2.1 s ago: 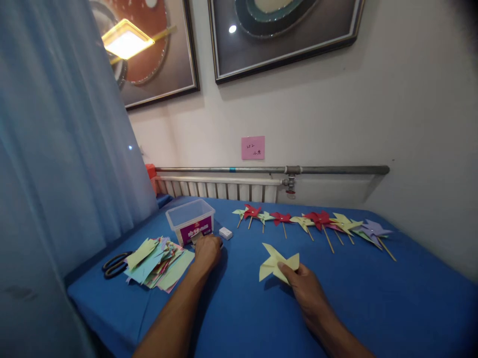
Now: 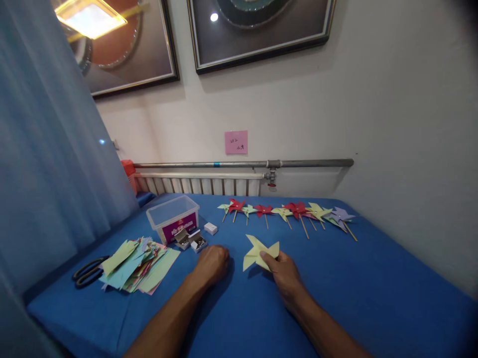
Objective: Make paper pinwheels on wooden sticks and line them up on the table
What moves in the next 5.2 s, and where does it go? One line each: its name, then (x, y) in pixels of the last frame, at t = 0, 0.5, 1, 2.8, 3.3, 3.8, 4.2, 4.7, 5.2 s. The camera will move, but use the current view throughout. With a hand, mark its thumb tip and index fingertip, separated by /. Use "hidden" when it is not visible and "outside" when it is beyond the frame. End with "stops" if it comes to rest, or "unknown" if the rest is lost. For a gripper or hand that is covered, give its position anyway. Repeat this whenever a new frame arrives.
left hand: (224, 259)/(226, 264) (222, 260)/(228, 261) (225, 255)/(228, 259) (245, 256)/(248, 259) stops

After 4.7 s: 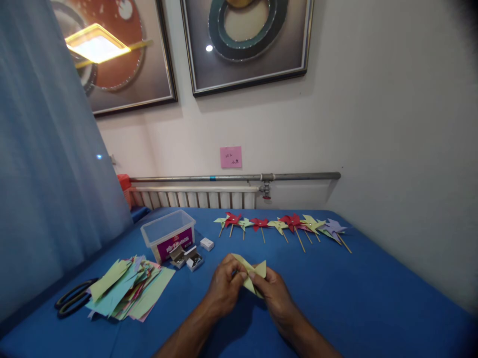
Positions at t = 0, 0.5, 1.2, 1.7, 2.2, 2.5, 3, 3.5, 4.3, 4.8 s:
left hand: (245, 271)/(243, 279) (244, 270)/(242, 278) (245, 272)/(244, 275) (245, 272)/(244, 275) (244, 272)/(243, 276) (245, 273)/(243, 276) (244, 273)/(243, 275) (240, 262)/(239, 267) (253, 274)/(244, 278) (253, 271)/(245, 277)

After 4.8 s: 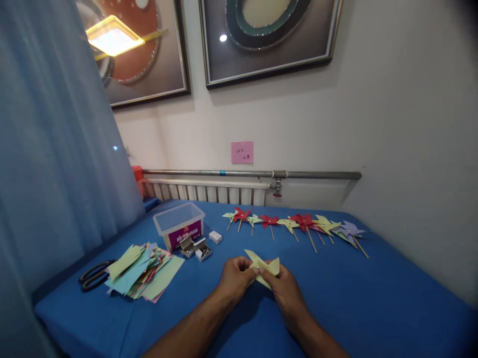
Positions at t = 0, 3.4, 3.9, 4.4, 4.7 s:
wooden stick: hidden hidden hidden (188, 207) (222, 226)
left hand: (262, 267)/(254, 271) (188, 224)/(184, 224) unknown

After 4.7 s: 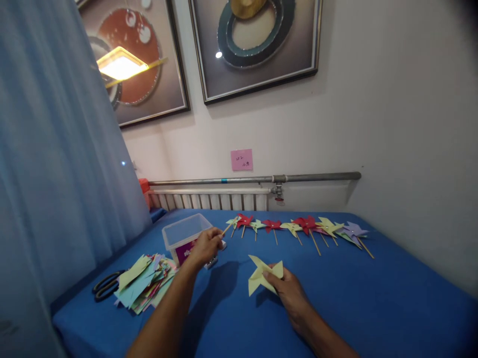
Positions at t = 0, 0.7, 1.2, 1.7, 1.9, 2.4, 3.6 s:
yellow paper pinwheel: (264, 274) (263, 274) (269, 269) (270, 270) (270, 270) (270, 269) (273, 266)
wooden stick: (223, 233) (242, 243) (254, 276) hidden hidden hidden hidden
left hand: (222, 236)/(223, 238) (238, 253)/(238, 255) (250, 278)/(253, 281) (250, 279)/(255, 283) (250, 279)/(256, 283) (251, 278)/(257, 283) (255, 278)/(257, 285)
right hand: (261, 270)/(264, 269) (260, 270)/(263, 269) (265, 264)/(270, 264) (266, 265)/(271, 264) (266, 265)/(272, 265) (267, 264)/(272, 265) (271, 263)/(273, 262)

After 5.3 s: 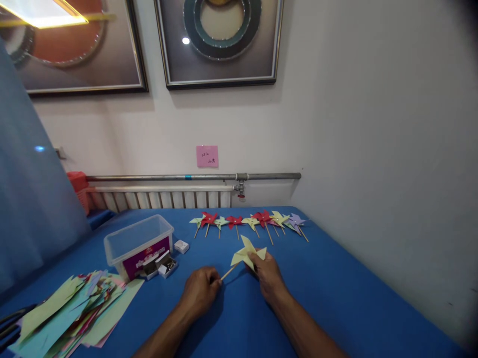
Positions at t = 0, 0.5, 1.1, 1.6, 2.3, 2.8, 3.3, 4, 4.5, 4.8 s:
yellow paper pinwheel: (247, 253) (222, 231) (239, 233) (238, 229) (250, 220) (245, 219) stops
wooden stick: (228, 272) (215, 255) (233, 254) (231, 253) (253, 232) (248, 233) stops
small open box of pins: (167, 266) (167, 266) (167, 266) (167, 266) (167, 266) (167, 266) (167, 266) (158, 261) stops
small metal pin: hidden (222, 231) (240, 233) (238, 229) hidden hidden hidden hidden hidden hidden
left hand: (217, 281)/(219, 285) (214, 269)/(212, 272) (227, 278)/(224, 276) (224, 277)/(224, 280) (226, 279)/(227, 282) (227, 282)/(230, 284) (215, 273)/(216, 276) (185, 257)/(182, 254) (177, 260)/(179, 258) (64, 296)/(72, 293)

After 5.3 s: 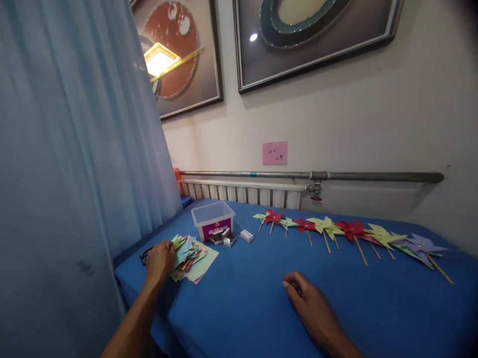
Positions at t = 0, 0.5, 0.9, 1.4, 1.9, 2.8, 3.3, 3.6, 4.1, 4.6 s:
yellow paper square: (178, 243) (197, 236) (290, 249) (319, 263) (301, 274) (306, 277) (306, 273) (301, 274) (296, 273) (296, 274)
left hand: (172, 245)/(174, 249) (194, 230)/(193, 233) (275, 240)/(275, 248) (296, 267)/(300, 262) (289, 257)/(282, 261) (287, 267)/(292, 275) (292, 272)/(296, 276) (297, 272)/(287, 275) stops
right hand: (284, 280)/(282, 285) (284, 276)/(281, 280) (295, 266)/(286, 268) (315, 260)/(305, 257) (296, 267)/(290, 266) (304, 263)/(298, 273) (299, 269)/(298, 266) (295, 270)/(293, 265) (297, 268)/(291, 267) (292, 270)/(290, 266)

